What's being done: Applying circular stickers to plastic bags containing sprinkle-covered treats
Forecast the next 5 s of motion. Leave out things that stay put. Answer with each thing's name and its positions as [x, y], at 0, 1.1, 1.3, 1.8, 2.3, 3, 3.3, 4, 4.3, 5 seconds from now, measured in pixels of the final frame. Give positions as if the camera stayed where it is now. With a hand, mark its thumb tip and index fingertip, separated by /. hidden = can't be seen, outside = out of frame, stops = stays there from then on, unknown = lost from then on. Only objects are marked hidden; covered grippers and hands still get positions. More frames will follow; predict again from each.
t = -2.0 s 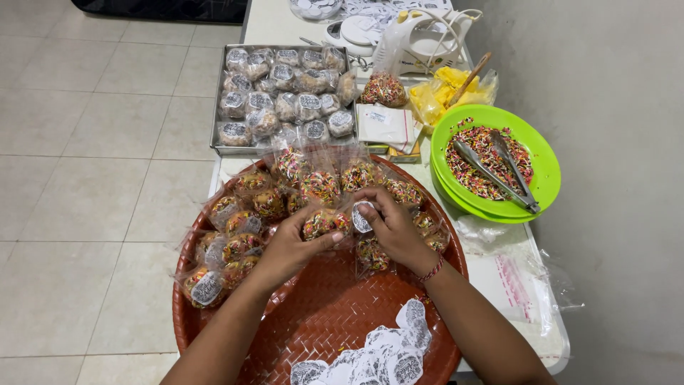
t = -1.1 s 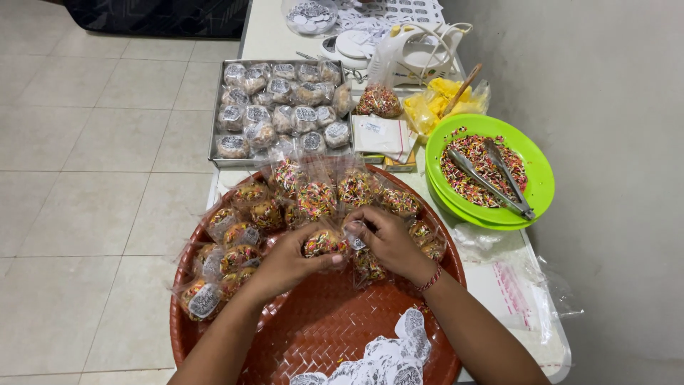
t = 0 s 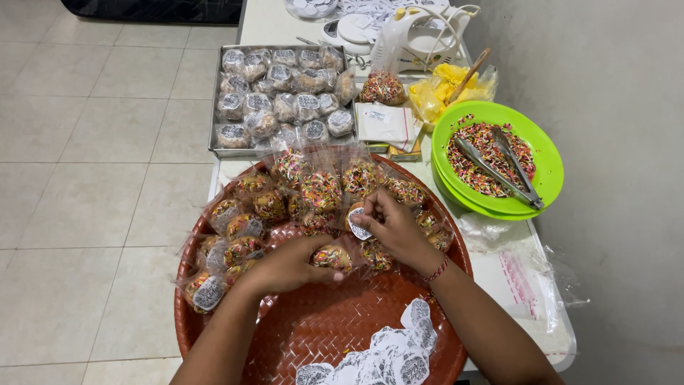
round printed sticker: [360, 222] [356, 221] [357, 226] [352, 241] [347, 242] [343, 246] [340, 253] [341, 254] [340, 257] [342, 267]
left hand: [345, 276]/[347, 253] [346, 272]/[345, 241] [348, 276]/[342, 235] [351, 281]/[344, 244] [351, 276]/[344, 233] [349, 277]/[347, 232] [347, 278]/[345, 233] [349, 280]/[348, 232] [345, 280]/[342, 231] [345, 265]/[350, 241]
right hand: [355, 214]/[365, 210] [361, 215]/[359, 202] [364, 218]/[358, 207] [357, 229]/[353, 224] [371, 200]/[352, 218] [366, 207]/[348, 228] [367, 210]/[349, 229] [366, 211]/[346, 222] [366, 215]/[345, 224] [371, 204]/[353, 204]

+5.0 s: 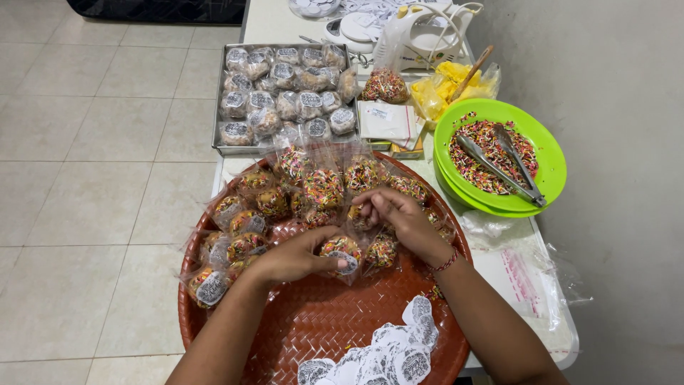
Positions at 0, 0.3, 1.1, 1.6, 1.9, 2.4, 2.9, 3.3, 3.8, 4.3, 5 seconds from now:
bagged sprinkle treat: [340, 252] [333, 236] [341, 223] [318, 237] [280, 265] [231, 309] [219, 309] [231, 328] [231, 322] stops
round printed sticker: [344, 263] hidden hidden [315, 249] [285, 275] [235, 320] [226, 316] [233, 327] stops
bagged sprinkle treat: [273, 202] [273, 202] [273, 202] [273, 202] [273, 202] [273, 202] [273, 202] [273, 202] [269, 204] [276, 185] [350, 251]
left hand: [346, 262]/[352, 238] [337, 258]/[343, 228] [346, 240]/[318, 195] [441, 383]/[447, 377] [444, 383]/[447, 376] [427, 379]/[433, 378] [426, 377]/[446, 369] [430, 380]/[442, 371] [422, 374]/[431, 365] [424, 312]/[408, 313] [365, 282]/[354, 232]
right hand: [373, 201]/[355, 201] [357, 231]/[344, 207] [342, 243]/[344, 216] [320, 249]/[326, 229] [298, 272]/[282, 258] [248, 321]/[247, 293] [233, 319]/[239, 295] [243, 329]/[256, 309] [261, 201]/[256, 190] [299, 173]/[303, 167] [380, 217]/[372, 203]

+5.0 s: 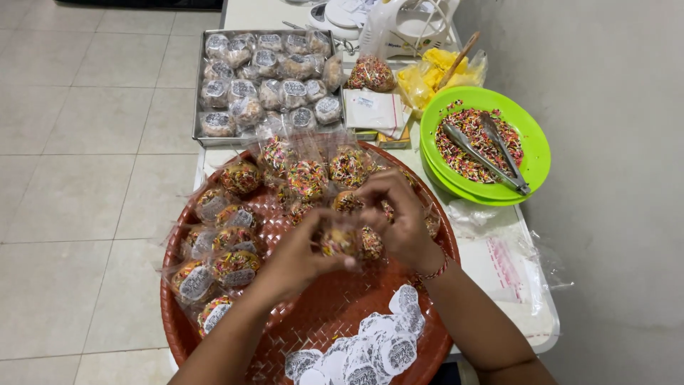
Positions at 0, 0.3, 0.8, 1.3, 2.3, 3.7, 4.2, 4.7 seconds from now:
bagged sprinkle treat: [337, 242] [306, 211] [334, 229] [337, 228] [336, 227] [330, 227] [328, 220] [330, 242]
round printed sticker: hidden hidden hidden hidden hidden [372, 255] [379, 225] [377, 211]
left hand: [352, 272]/[340, 222] [322, 232]/[297, 192] [352, 246]/[337, 224] [353, 246]/[344, 211] [355, 241]/[341, 219] [349, 247]/[333, 213] [346, 241]/[330, 208] [345, 264]/[340, 229]
right hand: [365, 207]/[357, 192] [344, 280]/[342, 277] [364, 367]/[338, 342] [347, 338]/[357, 336] [359, 323]/[345, 336] [360, 261]/[377, 262] [372, 225]/[379, 215] [373, 216]/[373, 212]

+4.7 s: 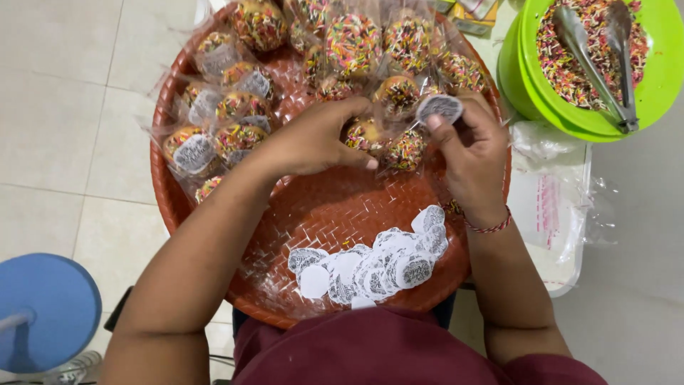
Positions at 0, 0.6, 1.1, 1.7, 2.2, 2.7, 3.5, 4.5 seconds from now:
bagged sprinkle treat: [363, 137] [376, 154] [372, 148] [367, 157] [364, 163] [366, 165] [370, 151] [368, 157]
round printed sticker: [439, 109] [443, 106] [431, 122] [401, 143] [388, 158] [379, 163] [374, 147] [369, 165]
left hand: [378, 167]/[380, 122] [379, 184]/[391, 134] [376, 180]/[378, 133] [377, 190]/[381, 140] [372, 196]/[378, 144] [372, 191]/[377, 146] [381, 188]/[382, 134] [385, 168]/[382, 145]
right hand: [433, 114]/[433, 108] [452, 115]/[463, 94] [441, 121]/[441, 114] [414, 137]/[409, 126] [404, 153]/[405, 142] [402, 152]/[398, 145] [428, 123]/[399, 125] [416, 139]/[387, 152]

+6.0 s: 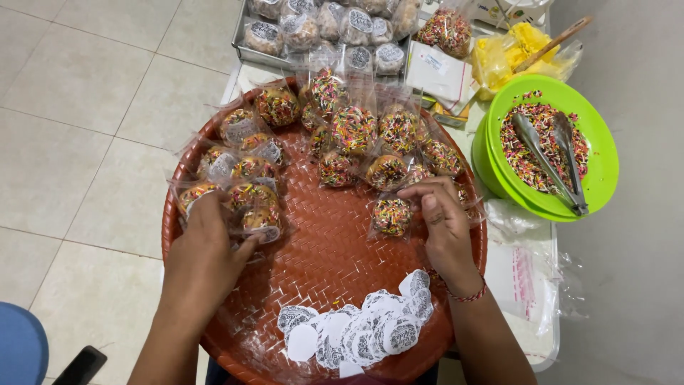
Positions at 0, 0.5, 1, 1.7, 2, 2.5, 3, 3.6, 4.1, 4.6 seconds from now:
bagged sprinkle treat: [277, 106] [277, 106] [285, 88] [398, 224] [393, 214] [394, 208] [384, 213] [383, 214] [367, 187] [370, 195]
left hand: [256, 241]/[226, 203] [266, 174]/[234, 140] [248, 83]/[262, 82] [385, 225]/[387, 218] [395, 227]/[400, 185] [397, 240]/[389, 171] [395, 238]/[392, 197] [393, 234]/[388, 201] [383, 199]/[371, 170] [387, 210]/[376, 184]
right hand: [428, 196]/[402, 194] [428, 199]/[403, 196] [426, 201]/[399, 199] [372, 245]/[379, 191] [382, 232]/[386, 202] [388, 229]/[400, 197] [383, 234]/[394, 202] [385, 238]/[394, 203] [362, 307]/[355, 272] [370, 342]/[366, 321]

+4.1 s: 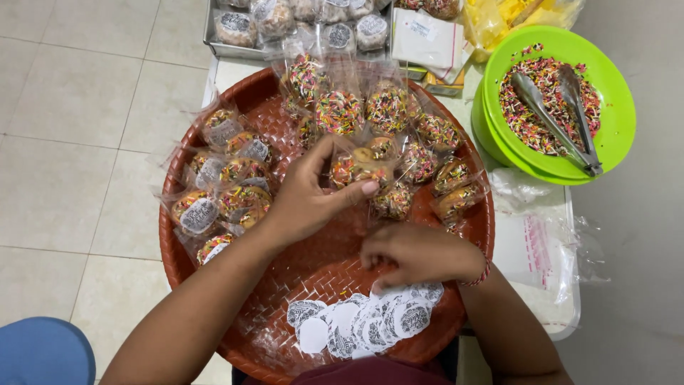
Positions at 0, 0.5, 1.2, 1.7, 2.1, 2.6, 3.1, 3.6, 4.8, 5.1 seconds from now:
bagged sprinkle treat: [359, 173] [364, 181] [364, 180] [364, 171] [370, 192] [372, 200] [372, 200] [369, 191] [370, 197] [369, 197]
round printed sticker: hidden hidden hidden [378, 288] [436, 166] [418, 187] [402, 197] [387, 189] [374, 201] [372, 205]
left hand: [376, 185]/[361, 155] [383, 196]/[368, 169] [384, 197]/[365, 173] [380, 185]/[372, 153] [382, 213]/[380, 168] [388, 212]/[379, 170] [383, 213]/[376, 180] [384, 207]/[372, 174] [381, 207]/[368, 176] [382, 208]/[367, 177]
right hand: [370, 294]/[361, 260] [384, 327]/[378, 306] [371, 313]/[378, 303] [386, 277]/[386, 276] [454, 171]/[456, 167] [434, 173]/[439, 169] [414, 182]/[418, 175] [445, 167]/[407, 167] [418, 183]/[392, 188] [414, 187]/[391, 192]

